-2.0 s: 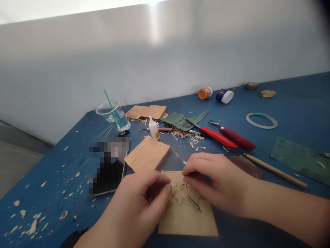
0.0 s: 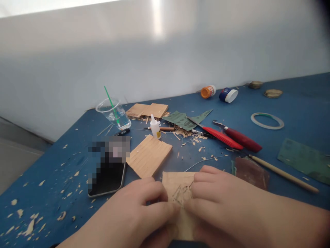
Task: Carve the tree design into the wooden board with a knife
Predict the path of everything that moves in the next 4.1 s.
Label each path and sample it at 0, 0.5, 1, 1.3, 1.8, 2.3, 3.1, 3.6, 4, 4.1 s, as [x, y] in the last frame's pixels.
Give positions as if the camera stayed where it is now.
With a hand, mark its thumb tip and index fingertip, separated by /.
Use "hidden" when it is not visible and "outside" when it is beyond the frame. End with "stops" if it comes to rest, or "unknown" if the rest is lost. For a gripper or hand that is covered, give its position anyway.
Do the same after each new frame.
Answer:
wooden board with carved design: [188, 205] [188, 205] [188, 205] [188, 205] [188, 205] [182, 214] [180, 220] [181, 219] [180, 214] [179, 214]
long thin silver wire: [196, 164] [196, 164] [196, 164] [196, 164] [196, 164] [196, 164] [187, 166] [189, 194] [180, 199] [179, 198]
left hand: [164, 221]/[180, 230] [164, 219]/[172, 224] [164, 216]/[168, 224] [161, 221]/[175, 214] outside/[199, 193] outside/[188, 191] [155, 200]/[176, 185] [156, 222]/[180, 206] [131, 247]/[176, 211] outside/[173, 212]
right hand: [191, 231]/[201, 227] [191, 231]/[195, 225] [194, 224]/[202, 223] [196, 227]/[197, 224] [214, 147]/[213, 148] [196, 162]/[203, 166] [198, 159]/[196, 166] [210, 193]/[198, 191] [195, 196]/[189, 191] [192, 197]/[187, 191]

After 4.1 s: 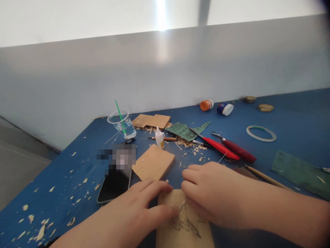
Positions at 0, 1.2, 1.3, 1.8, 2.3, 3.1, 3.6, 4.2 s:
wooden board with carved design: [184, 220] [186, 230] [186, 230] [189, 231] [188, 231] [188, 231] [187, 231] [187, 236]
long thin silver wire: [184, 203] [219, 165] [219, 165] [219, 166] hidden hidden [218, 167] [249, 201]
left hand: outside/[178, 217] [161, 232]/[180, 224] [159, 234]/[177, 227] [159, 236]/[178, 233] [160, 238]/[178, 236] unknown
right hand: [195, 205]/[190, 199] [186, 230]/[192, 220] [187, 229]/[193, 220] [198, 218]/[198, 218] [198, 228]/[196, 221] [187, 221]/[198, 217] [187, 217]/[190, 218] [196, 236]/[194, 232]

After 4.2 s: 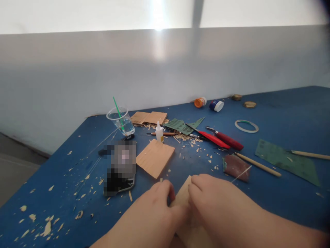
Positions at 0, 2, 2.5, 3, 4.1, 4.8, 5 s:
wooden board with carved design: [190, 214] [201, 226] [198, 223] [197, 222] [196, 221] stops
left hand: [170, 233]/[186, 214] [180, 244]/[193, 236] [181, 242]/[197, 228] [177, 241]/[193, 231] [178, 247]/[189, 223] [179, 244]/[190, 216] [179, 244]/[192, 217]

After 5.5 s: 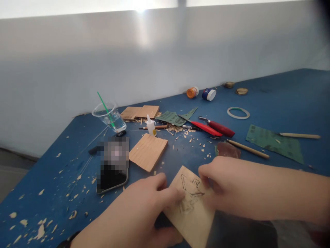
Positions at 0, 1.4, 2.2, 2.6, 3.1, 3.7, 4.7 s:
wooden board with carved design: [191, 205] [188, 196] stops
long thin silver wire: hidden [166, 165] [170, 166] [171, 166] [174, 170] stops
left hand: [175, 233]/[184, 208] [154, 164]/[161, 163] [159, 170]/[163, 171] [164, 171]/[168, 169] [177, 170]/[174, 168] [173, 172]/[176, 170] [179, 173]/[174, 168]
right hand: [211, 198]/[218, 197] [178, 169]/[175, 173] [178, 167]/[183, 170] [179, 167]/[181, 172] [180, 169]/[182, 177] [178, 168]/[178, 176] [180, 171]/[184, 178]

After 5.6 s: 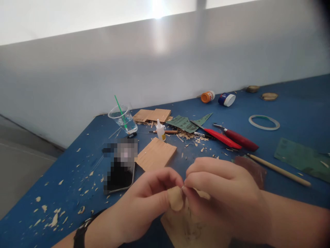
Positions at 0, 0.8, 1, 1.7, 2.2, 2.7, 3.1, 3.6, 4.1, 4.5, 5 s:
wooden board with carved design: [195, 222] [195, 222] [195, 222] [195, 222] [195, 222] [195, 222] [195, 222] [195, 222] [198, 232] [195, 228] [195, 233]
long thin silver wire: [183, 187] [182, 182] [184, 182] [180, 181] [181, 176] [180, 176] [180, 173] [181, 187] [191, 203] hidden hidden
left hand: [186, 194]/[184, 196] [185, 188]/[181, 195] [186, 191]/[183, 195] [184, 188]/[183, 190] [182, 185]/[181, 183] [183, 182]/[179, 182] [182, 180]/[179, 179] [176, 187]/[177, 192] [177, 211]/[189, 210] outside/[195, 206] outside/[204, 191]
right hand: [189, 188]/[193, 202] [189, 182]/[191, 194] [190, 183]/[194, 196] [187, 183]/[186, 194] [194, 180]/[184, 188] [199, 186]/[188, 201] [195, 183]/[184, 194] [197, 192]/[198, 201] [197, 228]/[200, 221] [198, 231]/[198, 224] [201, 215]/[193, 213]

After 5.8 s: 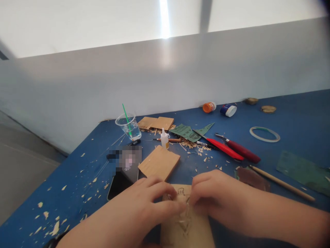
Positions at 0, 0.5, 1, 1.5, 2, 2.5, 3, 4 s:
left hand: [160, 245]/[192, 216] [167, 247]/[184, 219] outside/[183, 215] [171, 247]/[182, 229] [172, 247]/[182, 205] [164, 244]/[180, 210] [170, 245]/[181, 232] [168, 227]/[178, 227]
right hand: [196, 205]/[192, 215] [194, 208]/[195, 219] [193, 212]/[191, 215] [196, 227]/[195, 221] [195, 216]/[197, 219] [194, 211]/[199, 218] [194, 213]/[198, 219] [202, 210]/[198, 219]

